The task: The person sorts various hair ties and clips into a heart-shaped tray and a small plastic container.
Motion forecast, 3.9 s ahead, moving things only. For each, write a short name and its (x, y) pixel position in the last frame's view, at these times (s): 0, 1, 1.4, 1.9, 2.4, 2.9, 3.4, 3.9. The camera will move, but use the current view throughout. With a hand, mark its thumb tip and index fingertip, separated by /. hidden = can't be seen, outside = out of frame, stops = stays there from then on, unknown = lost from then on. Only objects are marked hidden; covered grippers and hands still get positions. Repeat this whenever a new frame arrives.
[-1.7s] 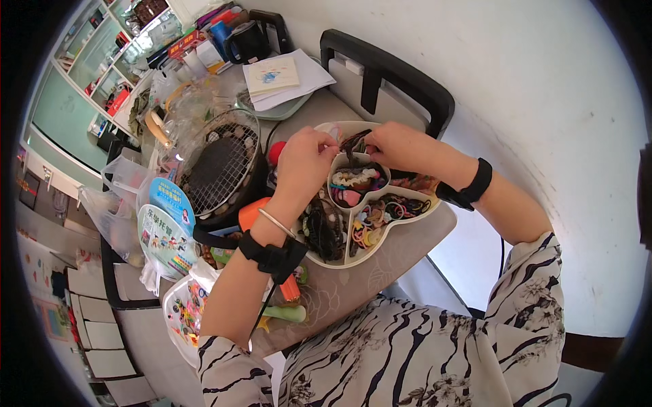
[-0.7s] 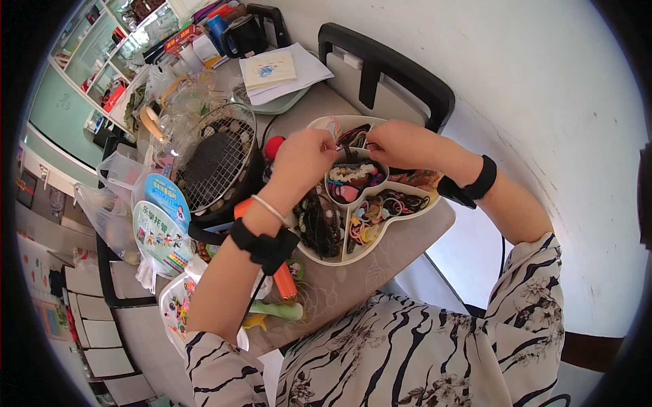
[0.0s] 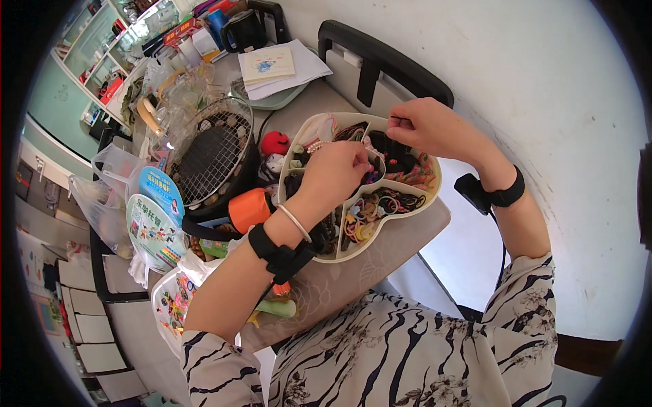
thin black hair clip: hidden (369, 145) (319, 141) (125, 197) (93, 260) (93, 263) stops
left hand: (364, 165)/(360, 166) (367, 160)/(372, 156) (298, 147)/(299, 138) (127, 216)/(126, 213) (104, 267)/(105, 266) stops
right hand: (394, 131)/(402, 130) (375, 144)/(384, 146) (343, 135)/(344, 142) (135, 194)/(139, 189) (96, 264)/(101, 256) (98, 270)/(105, 266) (98, 258)/(103, 253) (102, 265)/(109, 259)

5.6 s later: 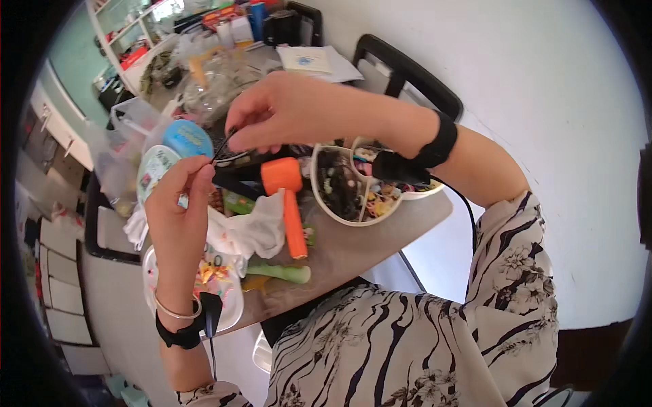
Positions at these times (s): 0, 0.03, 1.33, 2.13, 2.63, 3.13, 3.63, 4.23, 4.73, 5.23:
bunch of black hairpins: hidden hidden (386, 168) (398, 139) (402, 140) (419, 136) (431, 145) (426, 146) stops
thin black hair clip: (222, 148) (252, 124) hidden (404, 124) (405, 113) (421, 114) (436, 122) hidden hidden hidden
left hand: (205, 169)/(206, 163) (215, 167)/(218, 163) (256, 229)/(259, 227) (253, 231)/(254, 228) stops
right hand: (239, 145)/(243, 139) (257, 132)/(259, 132) (401, 170)/(402, 168) (410, 134)/(411, 135) (408, 126)/(407, 129) (417, 123)/(419, 128) (435, 131)/(443, 135) (434, 138)/(438, 138) (434, 138)/(433, 136) (437, 146)/(438, 144)

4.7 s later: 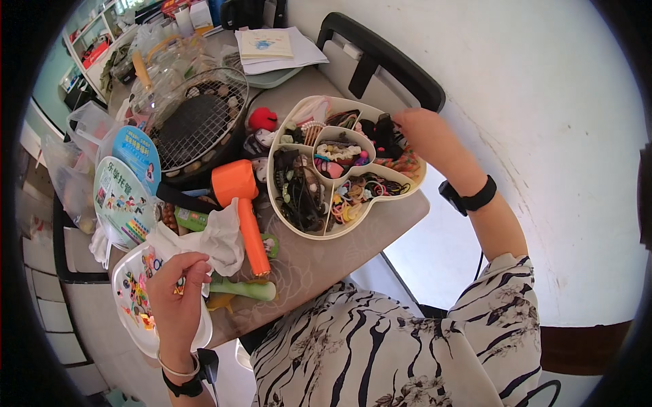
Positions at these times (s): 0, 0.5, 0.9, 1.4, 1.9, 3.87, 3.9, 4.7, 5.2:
bunch of black hairpins: (393, 135) (392, 135) (385, 120) (391, 124) (351, 153) (349, 97) (350, 97) (345, 119) hidden
thin black hair clip: hidden hidden (390, 95) (389, 97) (355, 123) (356, 72) (357, 72) (339, 104) hidden
right hand: (403, 127)/(402, 124) (406, 135)/(407, 132) (397, 104)/(402, 102) (391, 107)/(397, 113) (364, 139)/(367, 137) (355, 81)/(359, 87) (356, 81)/(359, 87) (353, 111)/(350, 109) (349, 111)/(347, 109)

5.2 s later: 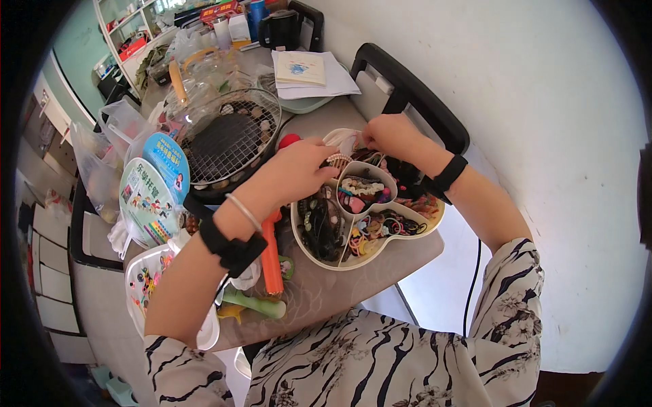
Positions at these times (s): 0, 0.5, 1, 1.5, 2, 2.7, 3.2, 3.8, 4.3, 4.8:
black hair tie: hidden hidden hidden hidden hidden (135, 298) (147, 288) (134, 285) (124, 266) (222, 262)
left hand: (334, 174)/(333, 154) (205, 285)/(206, 255) (186, 311)/(182, 288) (196, 311)/(194, 289) (187, 313)/(186, 295) (122, 301)/(125, 293) (154, 293)/(149, 291) (129, 284)/(136, 283) (124, 269)/(127, 264) (254, 243)/(267, 240)
right hand: (375, 145)/(373, 143) (369, 144)/(368, 143) (375, 137)/(376, 137) (366, 140)/(368, 139) (367, 132)/(365, 129) (177, 198)/(180, 191) (149, 275)/(148, 272) (138, 274)/(140, 269) (134, 270)/(132, 259) (362, 214)/(350, 207)

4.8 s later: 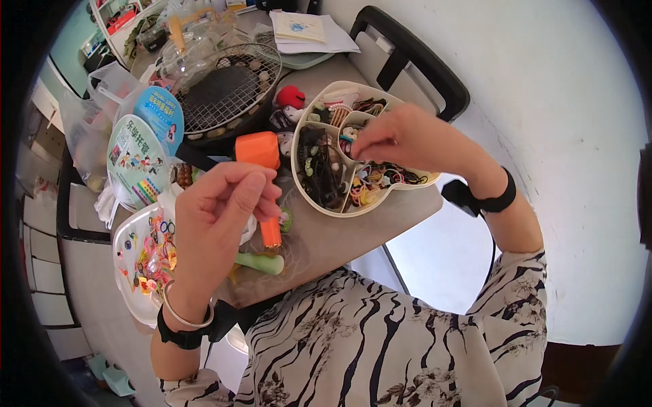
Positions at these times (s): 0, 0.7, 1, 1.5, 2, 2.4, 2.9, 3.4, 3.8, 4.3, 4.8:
black hair tie: (215, 208) (361, 192) (358, 184) hidden hidden hidden hidden hidden hidden hidden hidden
yellow flower hair tie: (172, 260) (172, 260) (172, 260) (172, 260) (172, 260) (149, 249) (128, 238) (131, 257) (157, 252) (165, 272) (165, 272)
small orange-pink elastic band: hidden hidden hidden hidden hidden hidden hidden (133, 272) (139, 271) (261, 254) (433, 141)
left hand: (255, 177)/(269, 176) (250, 222)/(260, 218) (228, 229)/(239, 225) (116, 240)/(126, 233) (159, 282)/(156, 275) (169, 273)/(164, 266) (126, 274)/(130, 269) (122, 272)/(125, 260) (123, 285)/(127, 275) (215, 277)/(217, 272) (203, 271)/(206, 271)
right hand: (369, 156)/(356, 149) (375, 194)/(365, 193) (374, 182)/(364, 180) (352, 163)/(358, 160) (183, 250)/(179, 241) (158, 246)/(159, 235) (126, 229)/(129, 226) (125, 249)/(127, 243) (150, 246)/(144, 237) (275, 260)/(271, 248) (439, 134)/(443, 131)

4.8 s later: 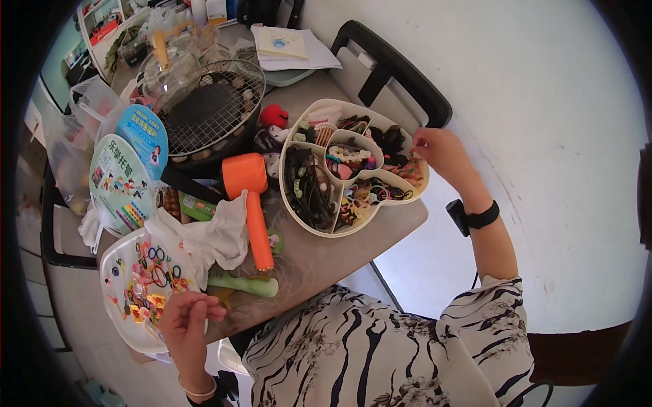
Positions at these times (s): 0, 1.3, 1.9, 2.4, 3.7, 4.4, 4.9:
yellow flower hair tie: (156, 302) (156, 302) (156, 302) (156, 301) (111, 299) (109, 291) (108, 286)
yellow flower hair tie: (139, 313) (139, 313) (139, 310) hidden (124, 303) (109, 284) (105, 275)
left hand: (199, 299)/(202, 298) (146, 326)/(134, 322) (137, 326)/(135, 327) (141, 314)/(132, 307) (103, 304)/(103, 272) (101, 308)/(105, 267) (112, 288)/(105, 280)
right hand: (418, 148)/(422, 145) (230, 235)/(218, 228) (135, 299)/(127, 292) (149, 281)/(147, 276) (114, 286)/(121, 281) (117, 288)/(110, 276) (106, 268)/(115, 267)

